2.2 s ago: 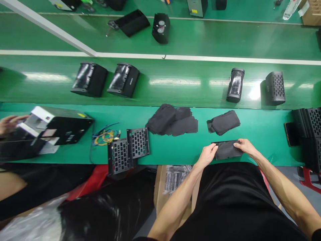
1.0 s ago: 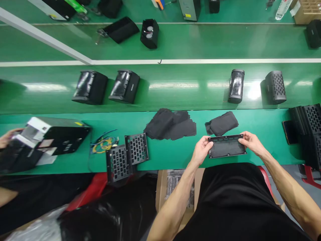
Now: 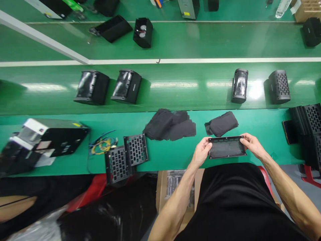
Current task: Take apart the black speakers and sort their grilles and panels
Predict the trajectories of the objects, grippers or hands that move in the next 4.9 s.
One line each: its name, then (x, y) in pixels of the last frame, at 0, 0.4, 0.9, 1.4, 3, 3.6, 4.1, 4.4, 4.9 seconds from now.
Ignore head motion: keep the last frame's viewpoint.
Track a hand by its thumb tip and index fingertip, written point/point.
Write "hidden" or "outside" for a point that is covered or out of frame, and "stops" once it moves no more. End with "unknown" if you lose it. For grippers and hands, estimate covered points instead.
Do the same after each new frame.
black speaker body: (240, 86) (240, 86) (240, 86) (240, 86) (234, 80) (216, 99) (205, 140) (209, 154) (214, 142)
black honeycomb grille: (227, 147) (227, 147) (227, 147) (228, 148) (202, 126) (205, 122) (210, 137) (219, 144) hidden
black mesh cloth sheet: (227, 149) (227, 149) (227, 148) (228, 149) (202, 126) (205, 122) hidden hidden hidden
left hand: (213, 143)/(213, 140) (213, 143)/(213, 139) (213, 143)/(214, 138) (212, 144)/(213, 138) (190, 121)/(209, 118) (193, 121)/(209, 116) (204, 133)/(218, 119) (210, 137)/(223, 123) (218, 129)/(220, 117)
right hand: (239, 140)/(239, 139) (240, 140)/(239, 139) (241, 139)/(240, 139) (243, 139)/(242, 137) (235, 86)/(247, 83) (229, 105)/(236, 89) (225, 136)/(230, 107) (230, 142)/(235, 113) (237, 145)/(259, 118)

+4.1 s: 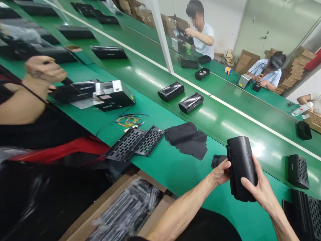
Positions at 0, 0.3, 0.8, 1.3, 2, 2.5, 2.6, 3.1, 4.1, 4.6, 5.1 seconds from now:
black speaker body: (242, 167) (243, 176) (248, 169) (257, 178) (264, 175) (245, 197) (243, 200) (238, 209) (239, 180) (258, 165) (274, 152)
black honeycomb grille: (230, 171) (232, 185) hidden hidden (274, 195) (259, 206) (258, 207) (258, 210) (255, 169) (266, 163) (276, 158)
black honeycomb grille: (150, 141) (150, 141) (150, 141) (150, 141) (150, 141) (150, 141) (150, 141) (150, 141) (150, 141) (149, 147) (147, 143)
left hand: (231, 164)/(241, 159) (233, 170)/(243, 164) (241, 167)/(242, 158) (239, 167)/(247, 143) (240, 168)/(242, 157) (233, 188)/(233, 168) (229, 193)/(230, 171) (226, 199)/(223, 183) (235, 164)/(230, 153) (156, 153)/(155, 160) (140, 145)/(141, 148)
right hand: (243, 177)/(253, 155) (244, 185)/(254, 162) (249, 193)/(274, 178) (265, 206)/(280, 185) (253, 196)/(266, 175) (256, 221)/(265, 191) (257, 228)/(264, 200) (253, 225)/(252, 211) (255, 188)/(250, 185) unknown

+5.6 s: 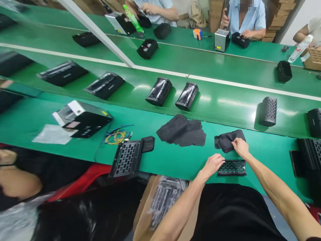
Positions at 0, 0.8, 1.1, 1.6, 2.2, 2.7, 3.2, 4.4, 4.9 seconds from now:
black honeycomb grille: (232, 168) (236, 166) (239, 167) (239, 167) (234, 163) (233, 167) (238, 164) (241, 163) (240, 163)
black mesh cloth sheet: (231, 140) (238, 157) (240, 158) (243, 163) (238, 172) (233, 167) (238, 166) (241, 164) (241, 164)
left hand: (227, 161)/(226, 162) (236, 157)/(237, 154) (242, 164)/(240, 161) (237, 164)/(241, 156) (228, 167)/(222, 174) (220, 162)/(218, 158) (227, 157)/(222, 156) (227, 159)/(225, 153) (226, 157)/(225, 153)
right hand: (231, 142)/(233, 139) (241, 151)/(241, 153) (242, 155)/(242, 156) (245, 157)/(243, 160) (245, 168)/(246, 168) (245, 160)/(245, 157) (250, 157)/(251, 157) (255, 158)/(253, 155) (254, 159)/(253, 155)

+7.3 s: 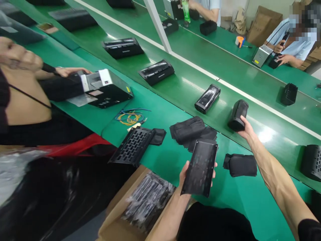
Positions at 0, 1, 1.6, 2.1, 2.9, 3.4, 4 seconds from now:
black speaker body: hidden (284, 206) (275, 199) (283, 197) (278, 202) (270, 215) (257, 234)
black honeycomb grille: (200, 168) (260, 196) (257, 193) (264, 192) hidden hidden outside
left hand: (187, 161)/(214, 165) (265, 210)/(276, 190) (266, 203)/(269, 177) (263, 189)/(258, 154) (263, 194)/(270, 191) (256, 219)/(253, 178) (240, 231)/(238, 193)

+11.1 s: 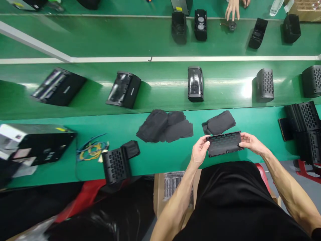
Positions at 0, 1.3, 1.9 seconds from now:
black honeycomb grille: (225, 144) (223, 141) (208, 141)
black mesh cloth sheet: (225, 145) (223, 141) (208, 141)
left hand: (210, 141)/(210, 137) (207, 138)/(207, 136) (200, 129)/(216, 137)
right hand: (239, 145)/(238, 138) (236, 133)/(234, 135) (208, 107)/(212, 106)

